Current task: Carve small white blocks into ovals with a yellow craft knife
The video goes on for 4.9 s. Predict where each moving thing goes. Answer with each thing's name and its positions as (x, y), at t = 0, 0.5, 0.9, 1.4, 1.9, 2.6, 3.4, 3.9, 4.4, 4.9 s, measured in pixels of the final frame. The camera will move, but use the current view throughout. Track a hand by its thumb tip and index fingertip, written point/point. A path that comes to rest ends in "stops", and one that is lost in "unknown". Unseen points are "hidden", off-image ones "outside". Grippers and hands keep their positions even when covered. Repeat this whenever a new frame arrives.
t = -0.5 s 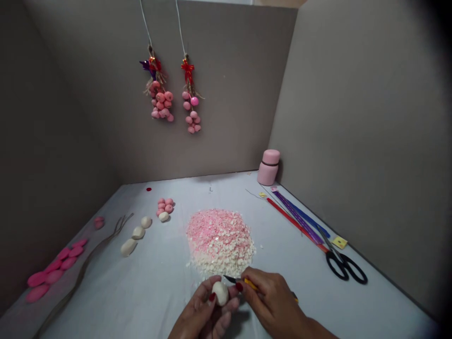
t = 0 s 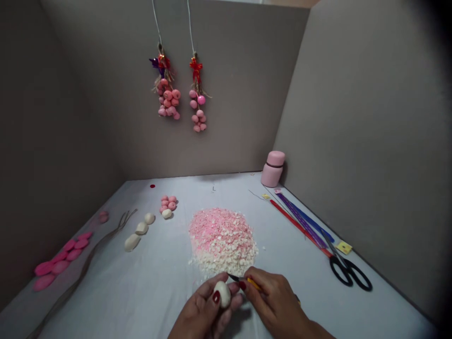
small white oval block: (222, 294) (221, 302) (220, 308) (222, 324) (223, 322) (220, 299) (219, 300) (221, 303) (219, 299) (217, 300)
yellow craft knife: (252, 283) (252, 283) (253, 283) (252, 284) (252, 284) (251, 285) (246, 304) (250, 285) (249, 296) (248, 295)
right hand: (242, 279)/(249, 299) (241, 278)/(250, 299) (241, 279)/(249, 299) (241, 279)/(250, 300) (240, 280)/(250, 302) (240, 282)/(251, 303) (237, 302)/(243, 319) (241, 285)/(247, 305) (240, 295)/(247, 315) (239, 293)/(246, 312)

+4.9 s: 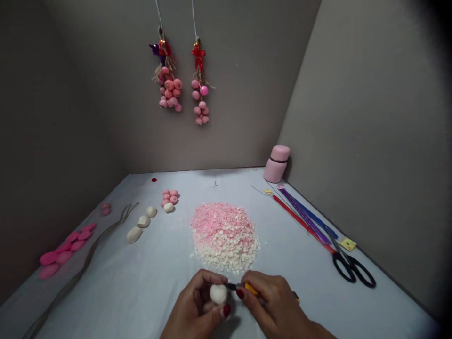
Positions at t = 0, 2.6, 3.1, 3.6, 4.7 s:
small white oval block: (218, 293) (169, 251) (163, 250) (181, 253) outside
yellow craft knife: (250, 289) hidden hidden (262, 258) (272, 236)
left hand: (228, 303)/(222, 288) (176, 241)/(175, 252) (173, 241)/(167, 249) (189, 249)/(186, 246) outside

